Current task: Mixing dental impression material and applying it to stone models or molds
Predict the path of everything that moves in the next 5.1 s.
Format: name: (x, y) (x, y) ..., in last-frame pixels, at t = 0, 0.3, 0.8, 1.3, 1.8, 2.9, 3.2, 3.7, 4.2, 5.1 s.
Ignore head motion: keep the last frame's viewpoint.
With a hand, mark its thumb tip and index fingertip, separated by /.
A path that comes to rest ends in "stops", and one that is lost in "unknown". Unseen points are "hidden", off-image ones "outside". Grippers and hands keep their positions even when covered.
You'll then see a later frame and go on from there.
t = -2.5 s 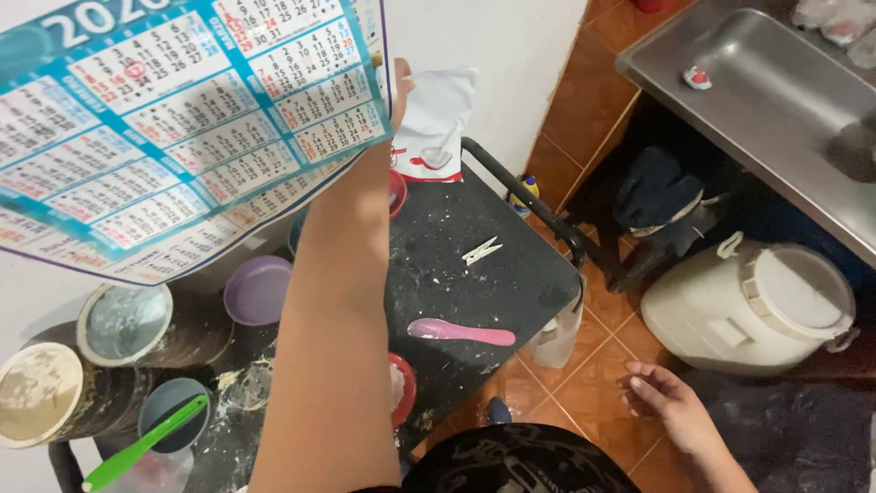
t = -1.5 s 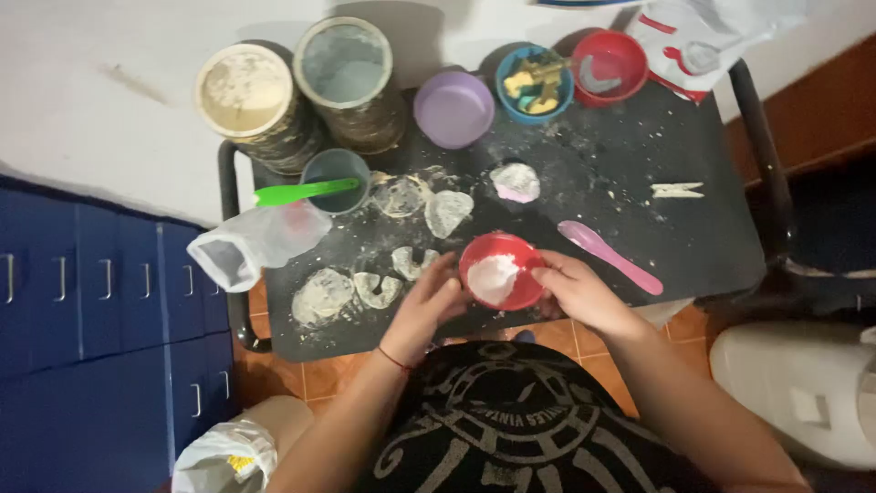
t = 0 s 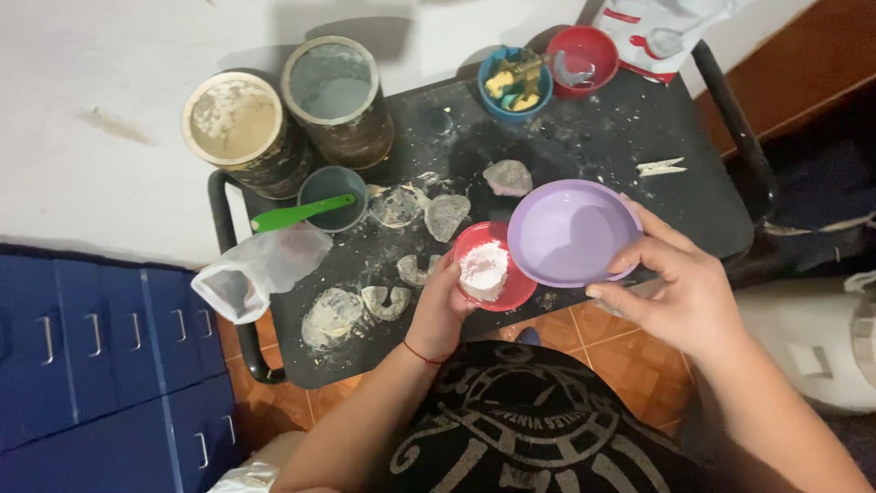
red mixing bowl with impression material: (493, 268) (505, 269) (506, 271) (503, 271) (499, 269) (460, 286) (449, 291) (492, 271) (531, 266) (521, 264)
purple water bowl: (574, 233) (594, 245) (588, 248) (582, 244) (577, 241) (447, 136) (439, 120) stops
pink spatula: (608, 241) (608, 241) (608, 241) (608, 241) (608, 241) (608, 241) (608, 241) (597, 246) (611, 248) (541, 280)
left hand: (461, 265)/(477, 242) (479, 266)/(496, 247) (478, 269)/(492, 247) (469, 267)/(488, 246) (462, 265)/(485, 244) (421, 286)/(448, 257) (426, 311)/(437, 264) (485, 304)/(485, 247) (507, 239)/(539, 231) (488, 239)/(529, 232)
right hand: (593, 292)/(613, 274) (608, 302)/(632, 287) (606, 303)/(633, 292) (603, 297)/(629, 286) (601, 291)/(627, 285) (456, 168)/(471, 161) (441, 168)/(454, 144) (613, 264)/(620, 259) (663, 262)/(655, 256) (585, 273)/(579, 277)

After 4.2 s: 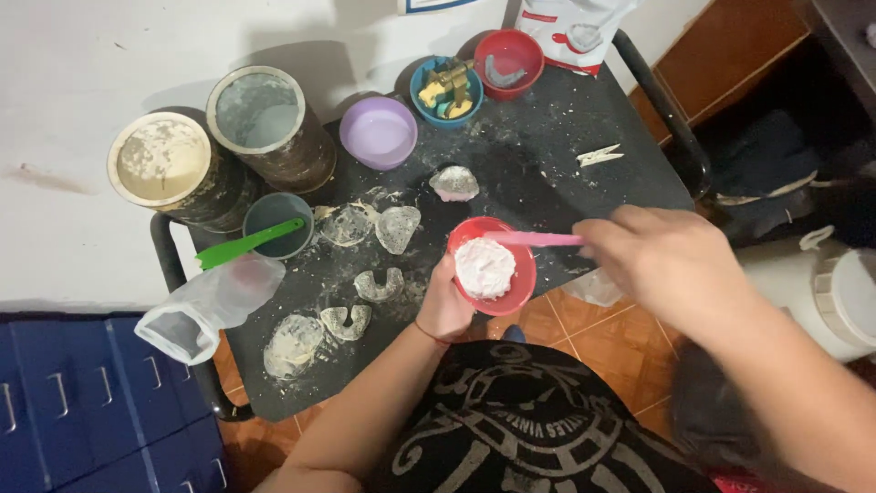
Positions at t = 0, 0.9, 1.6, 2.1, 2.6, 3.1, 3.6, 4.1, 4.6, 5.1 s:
red mixing bowl with impression material: (491, 266) (471, 269) (476, 278) (470, 276) (483, 282) (481, 283) (471, 275) (470, 275) (460, 262) (424, 266)
pink spatula: (550, 240) (476, 286) (481, 279) (462, 283) (469, 283) (476, 282) (475, 279) (470, 282) (483, 280) (475, 287)
left hand: (457, 243)/(488, 231) (435, 246)/(476, 234) (442, 242)/(476, 234) (440, 242)/(474, 237) (449, 246)/(480, 243) (450, 241)/(477, 240) (447, 233)/(470, 236) (446, 235)/(468, 240) (423, 238)/(438, 232) (376, 262)/(391, 237)
right hand: (600, 247)/(592, 242) (529, 267)/(523, 272) (529, 259)/(528, 271) (508, 269)/(511, 279) (507, 255)/(511, 264) (511, 252)/(520, 262) (512, 267)/(520, 276) (508, 273)/(515, 284) (497, 274)/(528, 272) (446, 194)/(444, 167)

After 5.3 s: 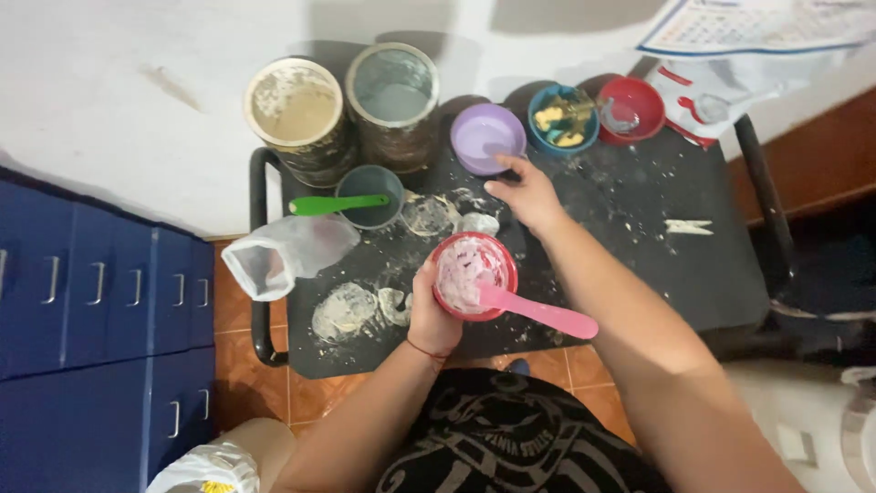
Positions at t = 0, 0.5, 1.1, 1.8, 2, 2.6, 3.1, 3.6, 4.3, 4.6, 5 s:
red mixing bowl with impression material: (474, 275) (472, 267) (511, 285) (510, 289) (508, 287) (485, 293) (468, 290) (529, 289) (570, 308) (554, 282) (558, 296)
purple water bowl: (487, 138) (527, 179) (591, 256) (588, 260) (587, 254) (515, 154) (487, 134) stops
pink spatula: (537, 310) (535, 305) (574, 334) (573, 338) (570, 339) (541, 343) (527, 332) (555, 296) (594, 281) (560, 294) (592, 277)
left hand: (430, 259)/(449, 239) (426, 249)/(455, 231) (478, 256)/(515, 247) (475, 259)/(513, 250) (473, 258)/(508, 248) (442, 267)/(478, 257) (422, 268)/(451, 253) (499, 262)/(523, 248) (559, 282)/(575, 257) (526, 248)/(556, 232) (556, 278)/(562, 252)
right hand: (487, 185)/(500, 157) (543, 231)/(560, 209) (609, 303)/(639, 296) (610, 304)/(641, 301) (609, 297)/(640, 296) (523, 198)/(535, 191) (496, 186)/(508, 166) (583, 303)/(580, 299) (616, 296)/(625, 300) (598, 311)/(596, 313) (614, 288)/(625, 297)

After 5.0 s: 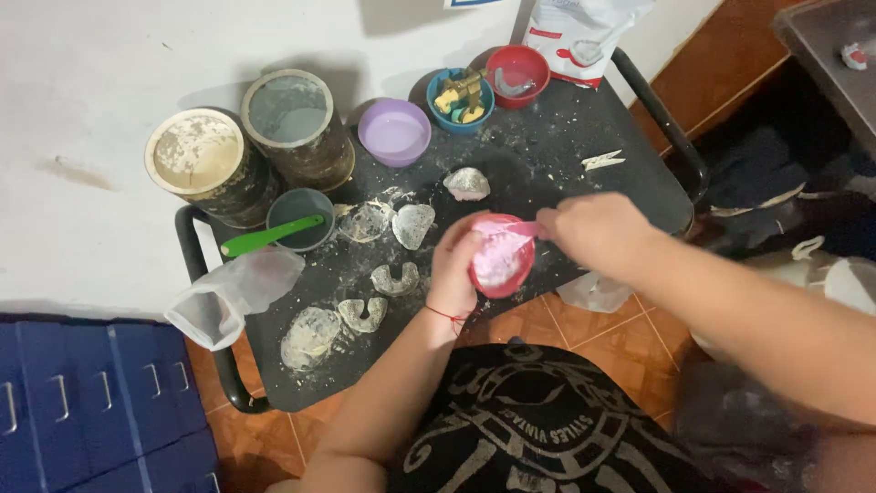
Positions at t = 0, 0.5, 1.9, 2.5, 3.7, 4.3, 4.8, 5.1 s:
red mixing bowl with impression material: (500, 255) (479, 234) (479, 239) (507, 259) (473, 228) (474, 231) (489, 240) (495, 238)
pink spatula: (524, 229) (500, 243) (507, 241) (514, 227) (492, 249) (479, 262) (506, 219) (528, 206)
left hand: (491, 238)/(491, 214) (453, 220)/(449, 193) (478, 235)/(468, 201) (495, 238)/(495, 216) (456, 216)/(440, 197) (467, 230)/(452, 181) (486, 230)/(481, 189) (483, 250)/(486, 189)
right hand: (545, 231)/(558, 237) (506, 254)/(512, 254) (532, 247)/(524, 246) (540, 213)/(529, 205) (530, 277)/(500, 250) (502, 273)/(506, 275) (548, 223)/(542, 215) (554, 211)/(548, 200)

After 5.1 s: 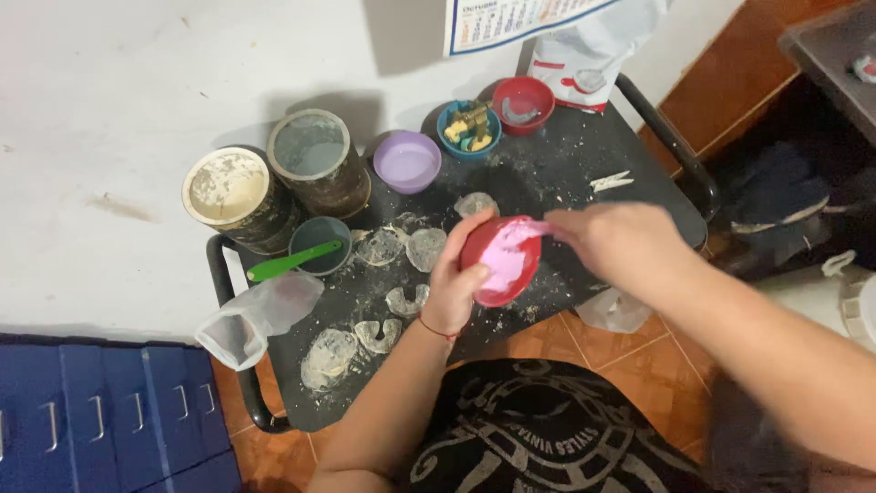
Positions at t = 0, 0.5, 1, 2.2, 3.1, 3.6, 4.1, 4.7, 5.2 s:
red mixing bowl with impression material: (502, 260) (503, 252) (486, 242) (494, 252) (521, 264) (526, 264) (507, 248) (506, 234) (510, 246)
pink spatula: (534, 229) (531, 218) (496, 287) (522, 229) (534, 232) (541, 246) (540, 255) (526, 229) (532, 230)
left hand: (490, 272)/(493, 213) (499, 241)/(493, 211) (464, 263)/(462, 206) (490, 248)/(485, 202) (496, 259)/(499, 225) (522, 233)/(532, 214) (506, 244)/(499, 206) (481, 227)/(479, 196) (491, 224)/(495, 192)
right hand: (559, 233)/(553, 223) (562, 228)/(556, 217) (513, 301)/(496, 302) (551, 237)/(536, 221) (563, 229)/(566, 225) (569, 248)/(572, 239) (559, 272)/(562, 263) (564, 254)/(543, 229) (575, 255)/(542, 225)

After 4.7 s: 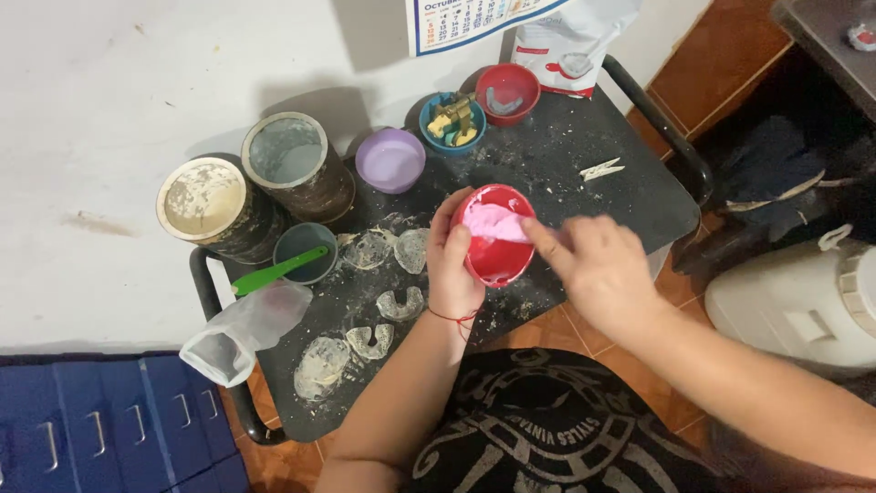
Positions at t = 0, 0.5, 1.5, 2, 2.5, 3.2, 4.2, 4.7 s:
red mixing bowl with impression material: (494, 236) (498, 248) (496, 252) (517, 262) (485, 244) (491, 254) (479, 256) (487, 271)
pink spatula: (515, 229) (520, 230) (532, 222) (526, 226) (498, 284) (549, 256) (585, 249) (549, 275)
left hand: (467, 230)/(465, 196) (477, 226)/(480, 192) (503, 246)/(497, 205) (515, 234)/(524, 214) (470, 233)/(463, 199) (452, 224)/(472, 217) (441, 219)/(472, 211) (453, 216)/(497, 233)
right hand: (555, 253)/(532, 228) (566, 254)/(530, 224) (554, 219)/(548, 215) (556, 219)/(546, 208) (514, 302)/(500, 298) (593, 269)/(573, 257) (604, 269)/(592, 258) (586, 271)/(565, 264)

